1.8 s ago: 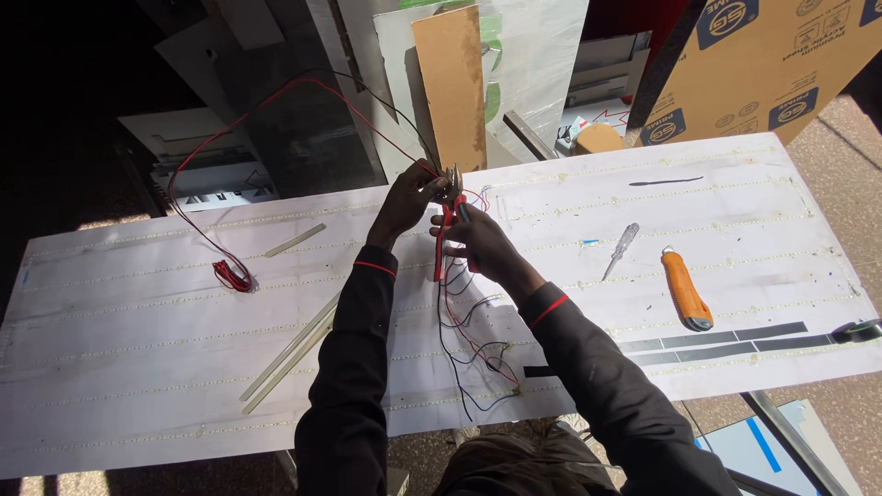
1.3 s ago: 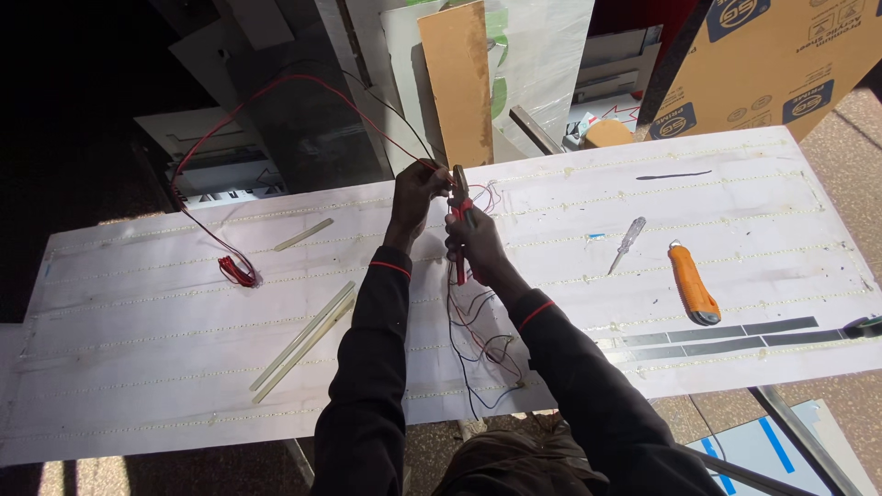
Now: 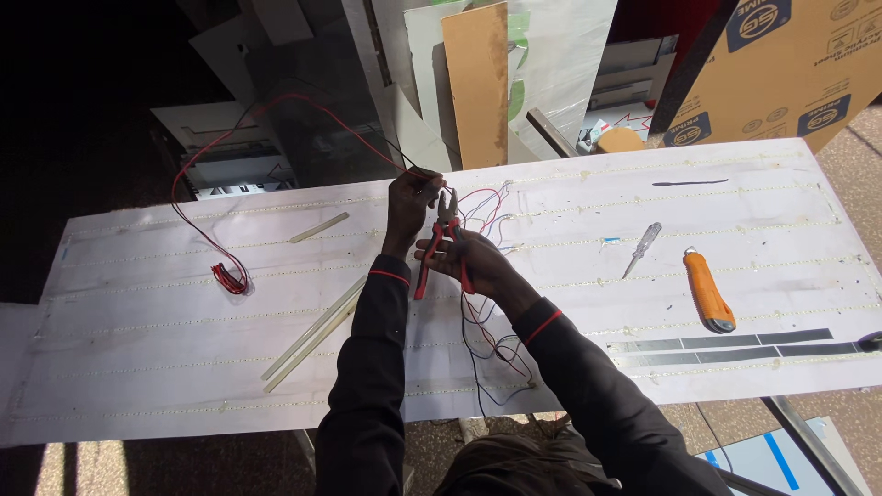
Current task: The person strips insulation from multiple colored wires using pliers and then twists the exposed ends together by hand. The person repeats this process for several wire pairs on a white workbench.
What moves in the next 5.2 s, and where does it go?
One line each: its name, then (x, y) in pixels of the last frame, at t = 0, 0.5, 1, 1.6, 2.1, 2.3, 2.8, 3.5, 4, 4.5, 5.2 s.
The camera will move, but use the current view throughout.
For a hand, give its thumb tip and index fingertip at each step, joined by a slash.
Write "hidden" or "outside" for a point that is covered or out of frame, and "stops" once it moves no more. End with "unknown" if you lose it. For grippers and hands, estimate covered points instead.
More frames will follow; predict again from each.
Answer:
red-handled pliers: (445, 231) (449, 225) (464, 226) (455, 269) (445, 253) (406, 250) (418, 275) (367, 286) (427, 252) (592, 295) (592, 301)
coil of red and black wire with long lead: (230, 278) (227, 281) (227, 260) (221, 278) (205, 290) (203, 287) (218, 271) (207, 340) (239, 348) stops
left hand: (449, 175)/(447, 171) (448, 184)/(447, 181) (421, 193)/(421, 194) (362, 219)/(358, 203) (359, 292)/(364, 280) (398, 329)/(400, 317) (260, 264)/(200, 248) (240, 346)/(212, 346) (307, 310)/(299, 297) (406, 323)/(410, 308) (555, 377)/(560, 372)
right hand: (443, 263)/(427, 234) (440, 245)/(436, 224) (446, 232)/(449, 219) (452, 294)/(443, 278) (446, 263)/(439, 247) (404, 260)/(400, 248) (412, 285)/(410, 274) (377, 308)/(361, 286) (432, 266)/(420, 238) (593, 326)/(598, 293) (709, 374)/(709, 350)

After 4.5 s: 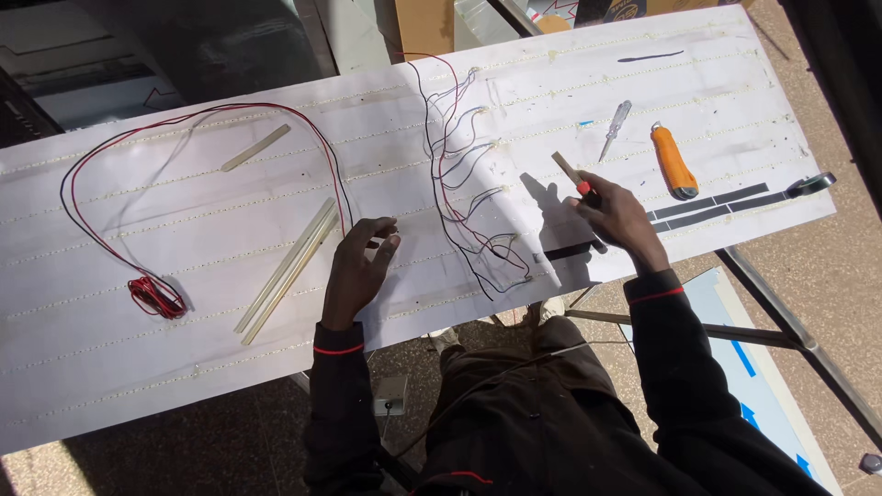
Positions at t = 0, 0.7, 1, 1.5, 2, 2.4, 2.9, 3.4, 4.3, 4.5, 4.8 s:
strip of black electrical tape: (568, 251) (568, 251) (568, 251) (568, 251) (568, 251) (568, 251) (513, 246) (508, 245) (573, 258) (563, 254) (559, 242)
left hand: (397, 244)/(396, 228) (557, 270)/(559, 265) (602, 248)/(602, 240) (587, 260)/(587, 254) (473, 266)/(472, 257) (507, 304)/(508, 298) (541, 291)/(537, 283) (553, 297)/(551, 285) (637, 255)/(635, 242) (597, 258)/(604, 246) (605, 303)/(616, 281)
right hand: (578, 217)/(579, 185) (684, 243)/(683, 221) (695, 265)/(694, 253) (726, 237)/(725, 227) (661, 246)/(656, 241) (554, 257)/(544, 254) (544, 261)/(539, 252) (544, 260)/(535, 259) (626, 235)/(626, 234) (609, 235)/(602, 224) (626, 240)/(625, 227)

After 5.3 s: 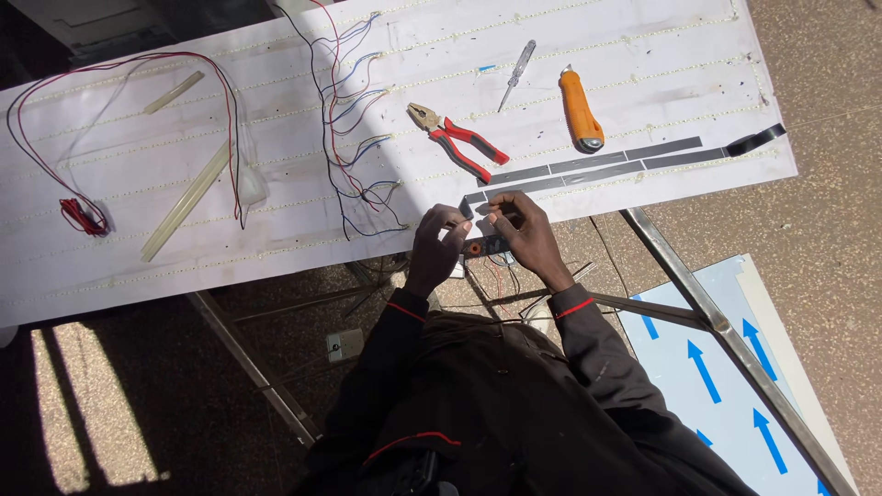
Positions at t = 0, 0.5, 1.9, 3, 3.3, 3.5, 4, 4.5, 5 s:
strip of black electrical tape: (469, 208) (445, 201) (407, 202) (377, 216) (375, 220) (374, 219) (367, 214) (370, 209) (360, 205)
bunch of joined red, black and blue wires: (340, 131) (340, 131) (326, 129) (333, 121) (338, 121) (334, 118) (329, 115) (335, 114) (324, 121)
left hand: (473, 224)/(466, 227) (428, 200)/(426, 206) (393, 205)/(396, 202) (356, 232)/(367, 229) (367, 225)/(376, 228) (365, 228)/(379, 233) (358, 220)/(360, 213) stops
right hand: (490, 220)/(491, 206) (452, 219)/(461, 183) (408, 211)/(406, 219) (363, 216)/(367, 225) (363, 217)/(362, 218) (367, 220)/(364, 223) (363, 215)/(365, 218) (356, 203)/(369, 218) (330, 171)/(325, 167)

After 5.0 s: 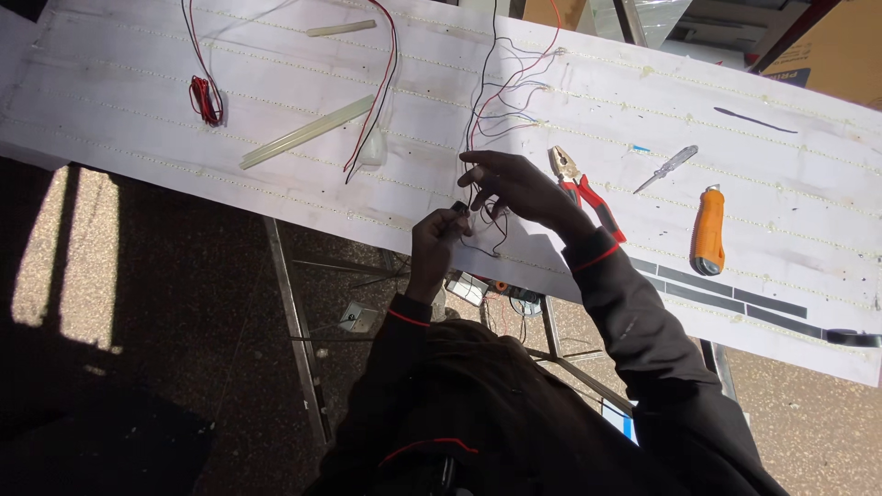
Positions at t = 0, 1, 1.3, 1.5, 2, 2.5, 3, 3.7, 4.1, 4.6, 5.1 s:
strip of black electrical tape: (459, 209) (460, 206) (460, 206) (464, 207) (458, 228) (462, 213) (456, 205) (454, 200) (467, 218) (463, 220) (456, 209)
bunch of joined red, black and blue wires: (478, 124) (486, 122) (489, 115) (493, 113) (488, 120) (484, 110) (489, 113) stops
right hand: (474, 178)/(462, 168) (470, 208)/(472, 210) (470, 211)/(470, 215) (469, 210)/(457, 196) (467, 227)/(453, 216) (464, 201)/(458, 202) (453, 204)/(454, 206) (458, 208)/(444, 184) (471, 217)/(461, 206) (471, 221)/(459, 222) (450, 208)/(442, 210)

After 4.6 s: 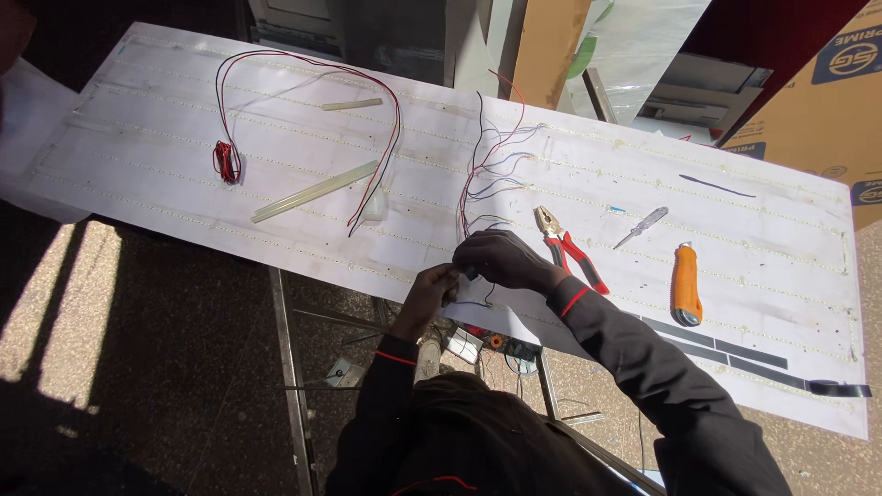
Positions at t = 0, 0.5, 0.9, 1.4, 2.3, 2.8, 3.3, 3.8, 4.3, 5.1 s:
strip of black electrical tape: (456, 270) (450, 260) (443, 252) (457, 268) (432, 254) (457, 265) (463, 268) (448, 260) (445, 254) (455, 268)
left hand: (458, 277)/(470, 276) (454, 280)/(457, 271) (452, 278)/(454, 269) (458, 280)/(462, 273) (441, 258)/(448, 265) (454, 277)/(459, 267) (454, 268)/(457, 262) (440, 261)/(447, 263) (444, 262)/(442, 253) (451, 276)/(465, 272)
right hand: (463, 270)/(452, 271) (444, 259)/(436, 261) (442, 255)/(424, 231) (469, 256)/(439, 245) (451, 270)/(449, 269) (466, 262)/(462, 270) (461, 263)/(456, 269) (451, 264)/(449, 264) (454, 272)/(455, 270) (465, 272)/(461, 275)

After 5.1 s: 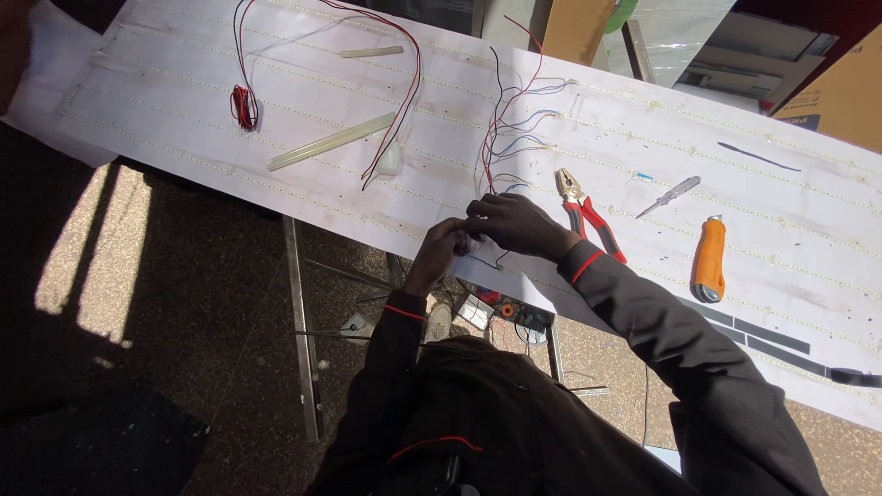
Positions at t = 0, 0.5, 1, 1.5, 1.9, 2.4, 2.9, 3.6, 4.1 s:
bunch of joined red, black and blue wires: (496, 141) (501, 158) (502, 157) (496, 153) (498, 140) stops
left hand: (464, 238)/(478, 235) (479, 228)/(475, 224) (473, 221)/(476, 221) (476, 220)/(478, 220) (480, 234)/(474, 223) (480, 237)/(482, 236) (475, 231)/(483, 234) stops
right hand: (478, 235)/(475, 237) (482, 226)/(473, 221) (492, 225)/(484, 232) (482, 232)/(477, 229) (483, 224)/(485, 227) (485, 231)/(478, 227) (484, 243)/(478, 240) (476, 222)/(480, 217) (473, 220)/(471, 215)

